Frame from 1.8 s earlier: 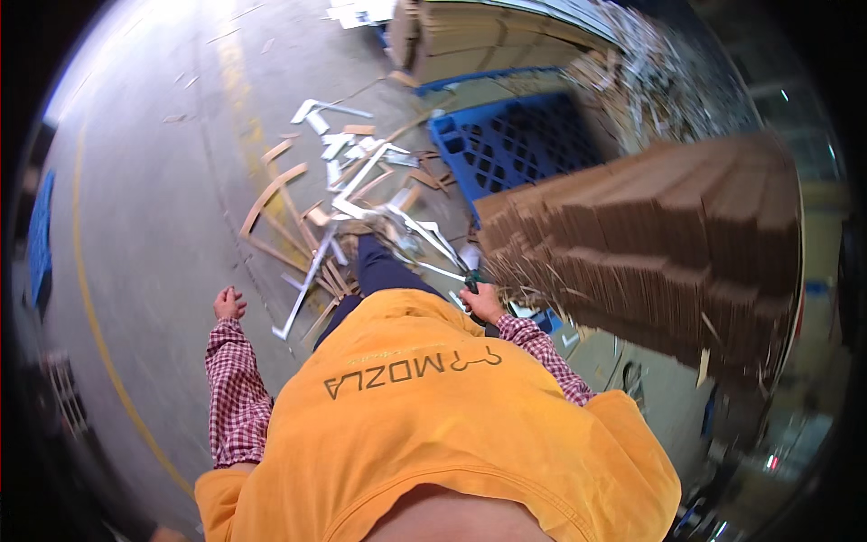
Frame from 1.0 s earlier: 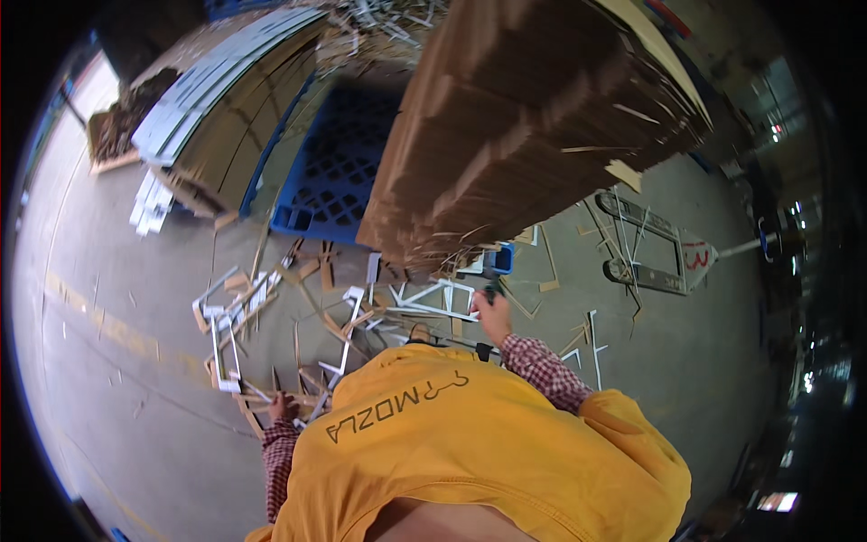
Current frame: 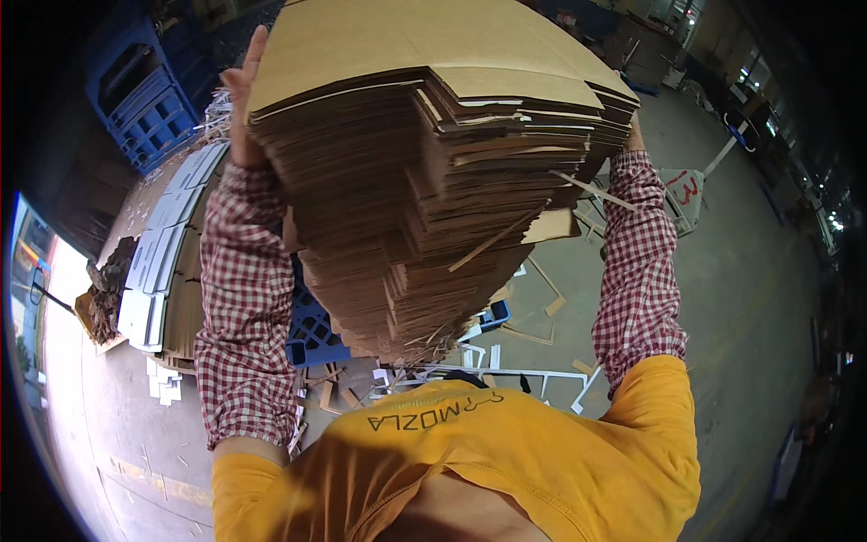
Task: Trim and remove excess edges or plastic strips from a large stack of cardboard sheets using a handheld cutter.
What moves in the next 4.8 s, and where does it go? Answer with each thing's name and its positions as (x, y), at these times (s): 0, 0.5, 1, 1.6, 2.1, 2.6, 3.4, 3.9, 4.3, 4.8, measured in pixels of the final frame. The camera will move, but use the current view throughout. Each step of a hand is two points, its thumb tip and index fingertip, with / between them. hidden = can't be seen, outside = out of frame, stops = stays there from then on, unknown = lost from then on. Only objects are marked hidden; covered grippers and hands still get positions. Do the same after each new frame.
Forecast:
green-handled pliers: (634, 158) (615, 167) (596, 176) (591, 224) (625, 275) (625, 263) (616, 213) (587, 225) (573, 207) (551, 162)
left hand: (200, 84)/(252, 39) (303, 156)/(314, 122) (261, 223)/(237, 211) (547, 272)/(555, 232) (545, 208)/(542, 201) (556, 223)/(559, 213) (606, 210)/(587, 190) (595, 217)/(586, 219) (596, 194)/(591, 177) (536, 197)/(553, 153)
right hand: (620, 83)/(599, 78) (571, 143)/(558, 141) (581, 184)/(569, 185) (577, 232)/(562, 239) (609, 281)/(595, 287) (610, 270)/(599, 277) (614, 226)/(611, 236) (596, 242)/(598, 248) (581, 221)/(573, 223) (568, 177)/(561, 180)

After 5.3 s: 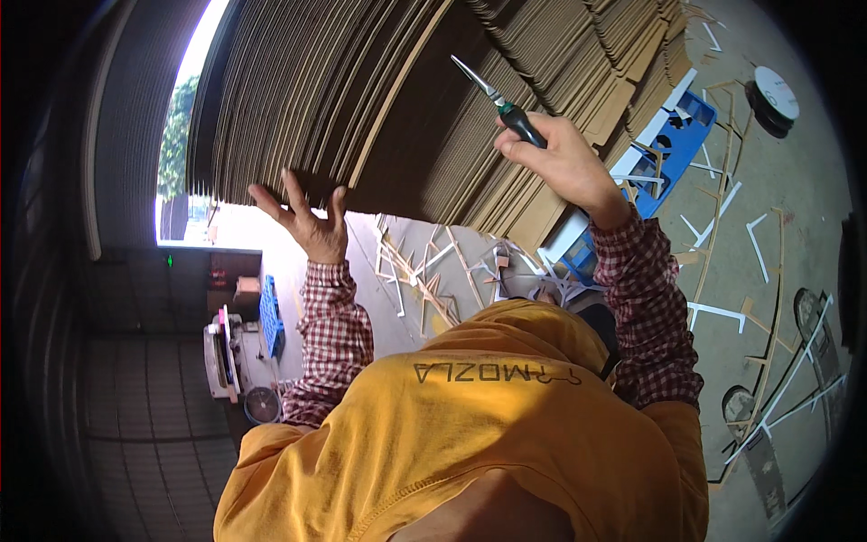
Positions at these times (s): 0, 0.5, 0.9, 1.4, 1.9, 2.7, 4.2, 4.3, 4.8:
green-handled pliers: (504, 107) (449, 124) (442, 67) (515, 188) (582, 299) (624, 301) (473, 315) (478, 324) (481, 346)
long brown and white cardboard strip: hidden (376, 106) (377, 102) (409, 166) hidden hidden hidden hidden hidden
left hand: (346, 187)/(291, 169) (338, 184)/(284, 169) (342, 183)/(290, 165) (336, 180)/(285, 163) (473, 270)/(476, 252) (409, 316)/(413, 312) (479, 218)/(483, 232) (487, 209)/(493, 219) (480, 217)/(479, 224)
right hand: (505, 148)/(507, 151) (462, 157)/(485, 169) (457, 89)/(501, 83) (520, 225)/(545, 226) (576, 327)/(585, 318) (615, 289)/(620, 300) (470, 321)/(473, 329) (470, 330)/(475, 336) (473, 350)/(481, 349)

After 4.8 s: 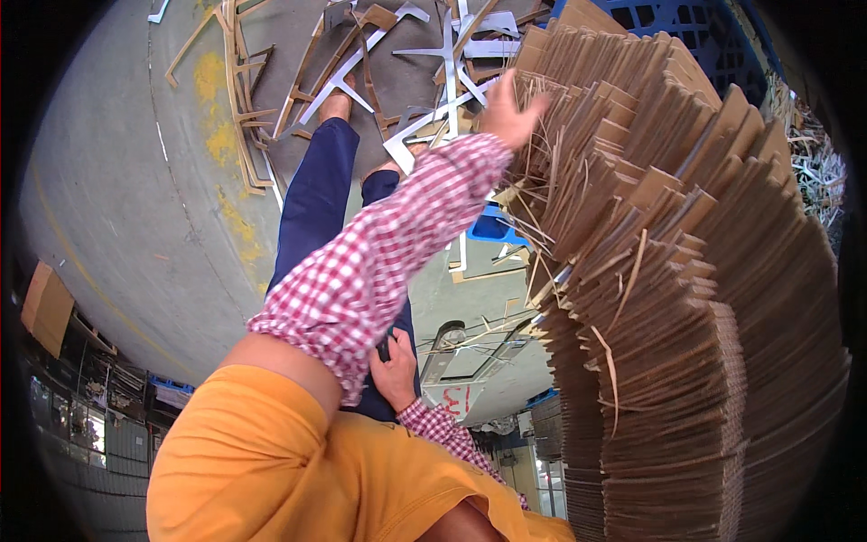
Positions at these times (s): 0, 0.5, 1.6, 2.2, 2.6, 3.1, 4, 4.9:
green-handled pliers: (385, 346) (389, 327) (394, 345) (383, 344) (381, 335) stops
left hand: (534, 95)/(510, 80) (455, 154)/(446, 140) (506, 77)/(507, 83) (533, 67)/(523, 64) (486, 107)/(484, 107) (496, 137)/(495, 140) (480, 150)/(477, 151) (478, 161)/(476, 125)

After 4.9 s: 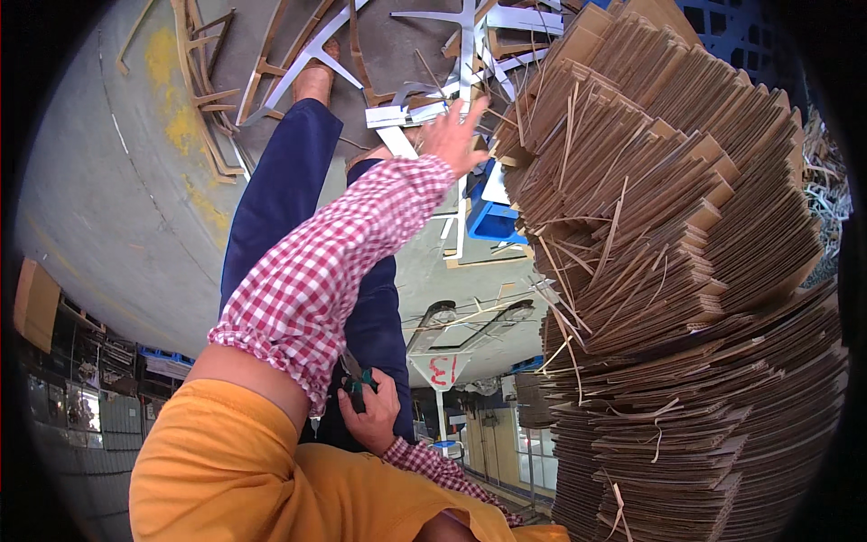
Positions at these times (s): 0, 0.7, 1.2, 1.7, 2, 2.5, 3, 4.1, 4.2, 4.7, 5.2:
green-handled pliers: (356, 379) (354, 384) (352, 387) (354, 380) (358, 382) (369, 397) (355, 387) (392, 387) (387, 386) (362, 389) (362, 399)
left hand: (482, 151)/(482, 104) (498, 109)/(492, 98) (507, 119)/(507, 81) (487, 101)/(496, 69) (487, 133)/(489, 129) (515, 159)/(501, 145) (433, 149)/(410, 127) (489, 169)/(487, 185) (497, 166)/(490, 172) (439, 174)/(421, 156) (510, 139)/(498, 123)
right hand: (343, 391)/(356, 383) (342, 394)/(354, 385) (340, 396)/(351, 385) (344, 396)/(356, 385) (344, 396)/(354, 386) (345, 397)/(356, 385) (342, 400)/(354, 385) (365, 397)/(375, 383) (369, 397)/(379, 383) (355, 407)/(360, 390) (344, 404)/(352, 391)

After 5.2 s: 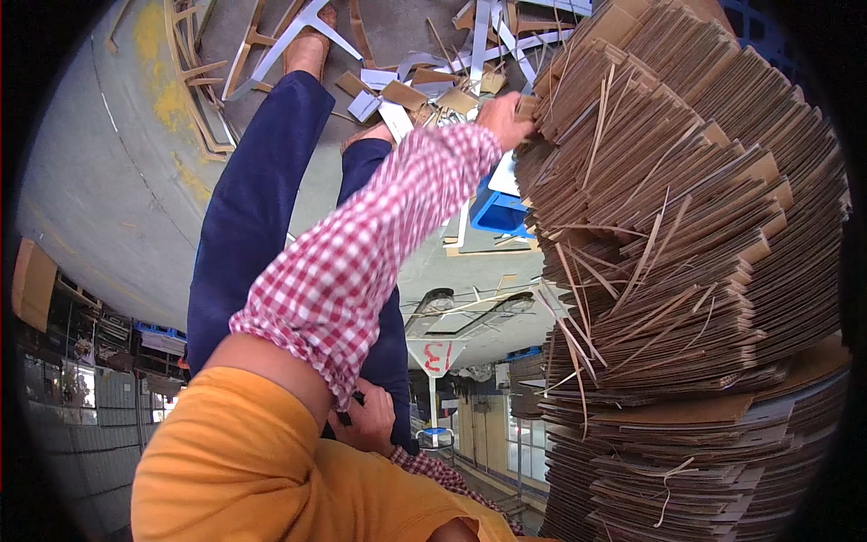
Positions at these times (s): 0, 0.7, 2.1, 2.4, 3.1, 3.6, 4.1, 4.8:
green-handled pliers: (352, 402) (356, 401) hidden hidden hidden (311, 381) hidden hidden
left hand: (533, 128)/(521, 109) (517, 132)/(518, 117) (592, 31)/(582, 20) (594, 29)/(583, 26) (598, 88)/(573, 66) (416, 67)/(417, 69) (599, 79)/(602, 79) (655, 174)/(641, 139)
right hand: (333, 407)/(342, 394) (337, 406)/(346, 391) (327, 401)/(338, 389) (323, 398)/(335, 386) (311, 395)/(324, 384) (305, 392)/(318, 384) (321, 385)/(335, 380) (308, 397)/(326, 373)

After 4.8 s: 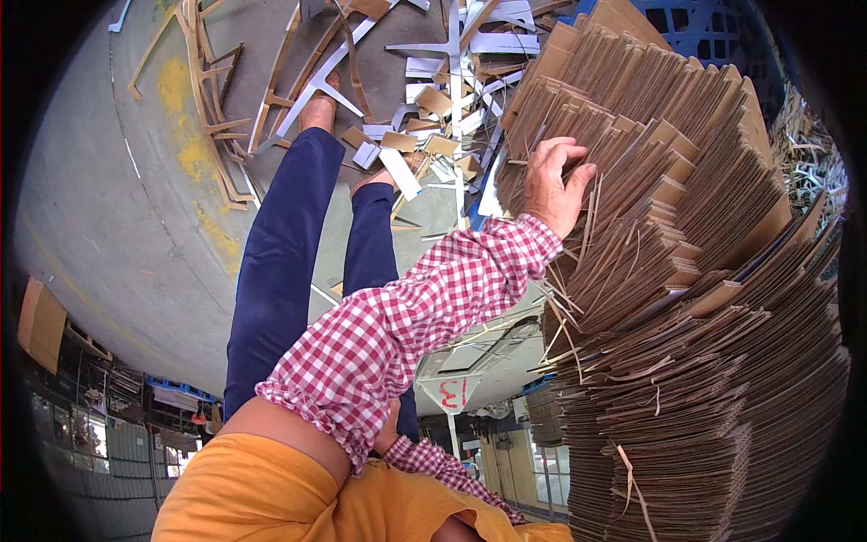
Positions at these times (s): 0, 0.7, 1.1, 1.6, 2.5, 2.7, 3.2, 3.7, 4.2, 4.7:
small white cardboard offcut: hidden hidden hidden hidden (508, 186) (502, 182) (490, 179) stops
left hand: (585, 165)/(570, 143) (571, 157)/(560, 149) (439, 160)/(432, 151) (474, 133)/(471, 140) (518, 199)/(516, 204) (523, 193)/(517, 192) (532, 236)/(509, 179) (499, 204)/(484, 173) (552, 258)/(545, 263) (623, 282)/(607, 230)
right hand: (338, 403)/(352, 381) (342, 402)/(354, 385) (344, 392)/(355, 384) (343, 396)/(354, 386) (350, 395)/(360, 385) (348, 399)/(359, 388) (348, 402)/(359, 388) (354, 397)/(364, 387) (348, 397)/(359, 370) (363, 395)/(362, 372)

